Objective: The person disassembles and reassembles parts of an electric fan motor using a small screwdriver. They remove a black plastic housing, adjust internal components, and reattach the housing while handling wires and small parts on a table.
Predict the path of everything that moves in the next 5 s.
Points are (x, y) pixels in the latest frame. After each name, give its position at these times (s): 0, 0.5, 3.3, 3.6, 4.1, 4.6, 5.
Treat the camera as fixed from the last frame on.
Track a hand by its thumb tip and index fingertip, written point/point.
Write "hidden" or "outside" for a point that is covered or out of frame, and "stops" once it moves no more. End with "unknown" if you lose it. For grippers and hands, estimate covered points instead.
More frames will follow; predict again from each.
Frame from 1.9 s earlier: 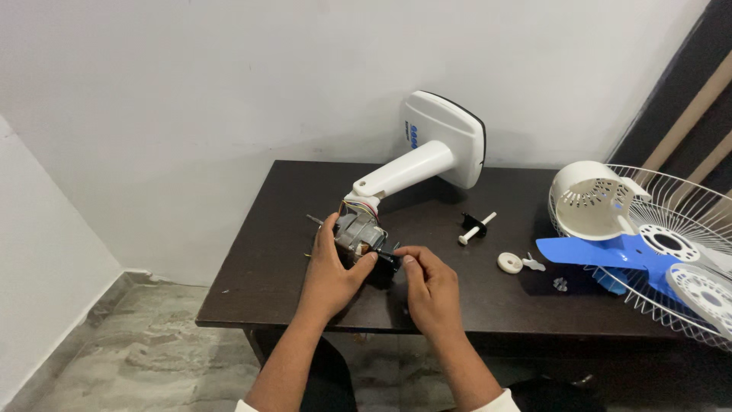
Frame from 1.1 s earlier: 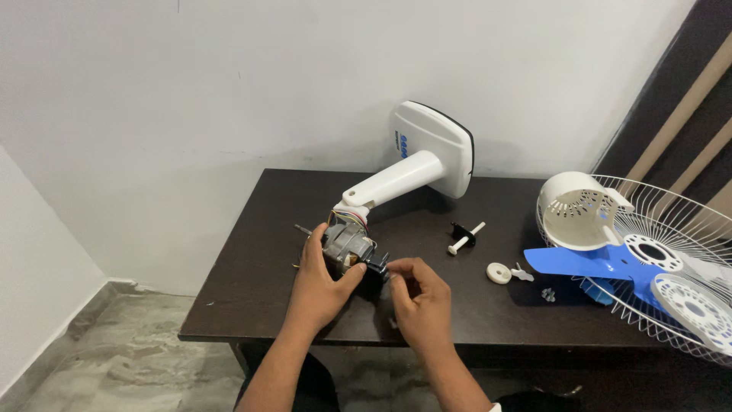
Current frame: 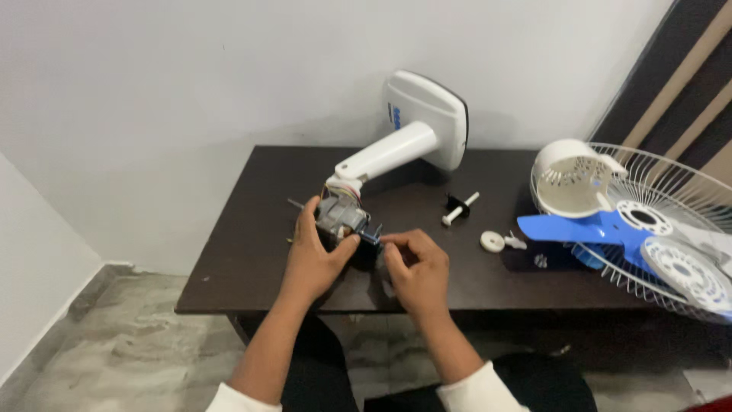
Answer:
small blue screwdriver: (369, 238) (373, 235) (388, 249) stops
right hand: (390, 244)/(387, 239) (389, 247)/(389, 242) outside (308, 358)/(305, 325) (361, 238)/(368, 228) (357, 235)/(365, 234) (364, 233)/(372, 230)

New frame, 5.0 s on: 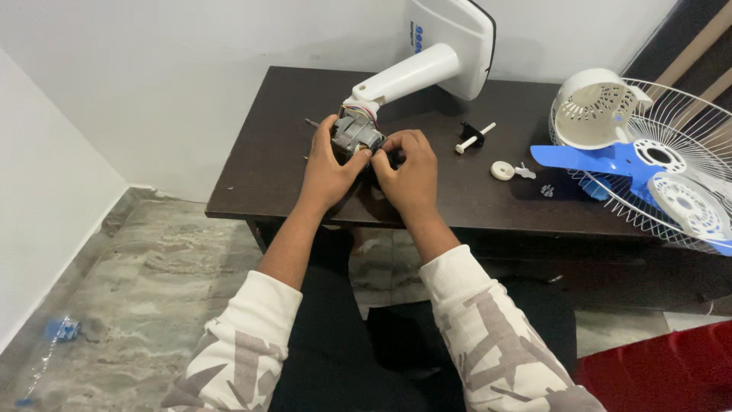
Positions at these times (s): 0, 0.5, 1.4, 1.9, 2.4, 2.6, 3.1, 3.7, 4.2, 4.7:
black plastic gear housing: (385, 164) (377, 169) (384, 167) (385, 162) (396, 160) (414, 164) (442, 152) (411, 158) (402, 183) (402, 183)
right hand: (380, 149)/(388, 147) (389, 150)/(392, 151) (400, 142)/(396, 146) (399, 140)/(396, 144) (409, 142)/(406, 145) (436, 140)/(428, 138) (455, 147)/(445, 139) (426, 137)/(421, 142) (413, 138)/(411, 152) (417, 132)/(408, 148)

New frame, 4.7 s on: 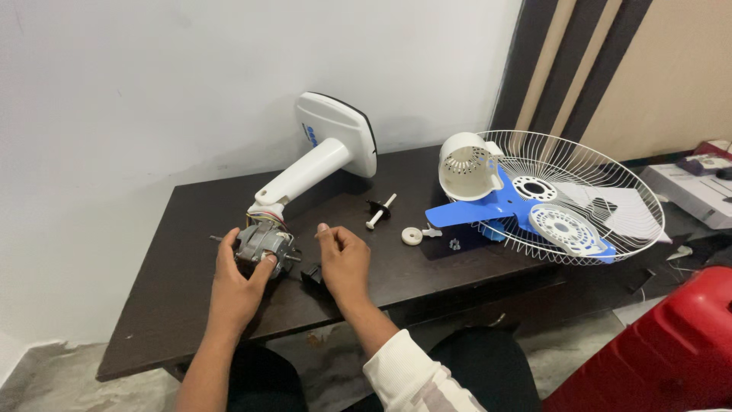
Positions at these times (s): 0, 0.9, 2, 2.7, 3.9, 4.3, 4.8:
right hand: (323, 226)/(320, 241) (435, 270)/(426, 261) (478, 251)/(480, 243) (467, 246)/(471, 238) (467, 243)/(471, 238) stops

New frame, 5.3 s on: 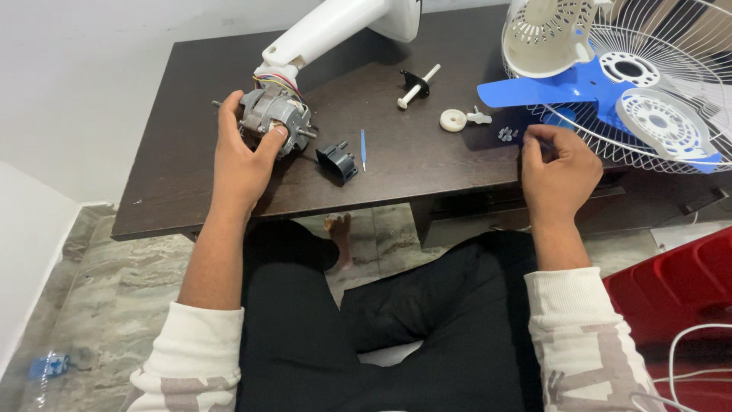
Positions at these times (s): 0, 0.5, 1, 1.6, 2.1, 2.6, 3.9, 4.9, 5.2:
metal fan motor on white stand: (274, 114) (273, 111) (273, 112) (274, 109) (289, 112) (289, 112) (290, 121) (308, 127) (311, 131)
black plastic gear housing: (336, 162) (336, 162) (336, 162) (336, 162) (336, 162) (336, 162) (338, 155) (394, 124) (386, 126)
left hand: (281, 131)/(240, 92) (280, 130)/(239, 91) (281, 130)/(240, 90) (279, 125)/(229, 84) (413, 253)/(435, 200) (525, 321)/(575, 291) (256, 84)/(260, 83) (252, 90)/(257, 100) (250, 97)/(256, 103)
right hand: (530, 135)/(533, 129) (530, 134)/(533, 129) (530, 134)/(532, 129) (534, 136)/(536, 131) (391, 128)/(391, 119) (363, 110)/(372, 94) (339, 168)/(336, 134) (398, 122)/(415, 101) (400, 117)/(419, 106)

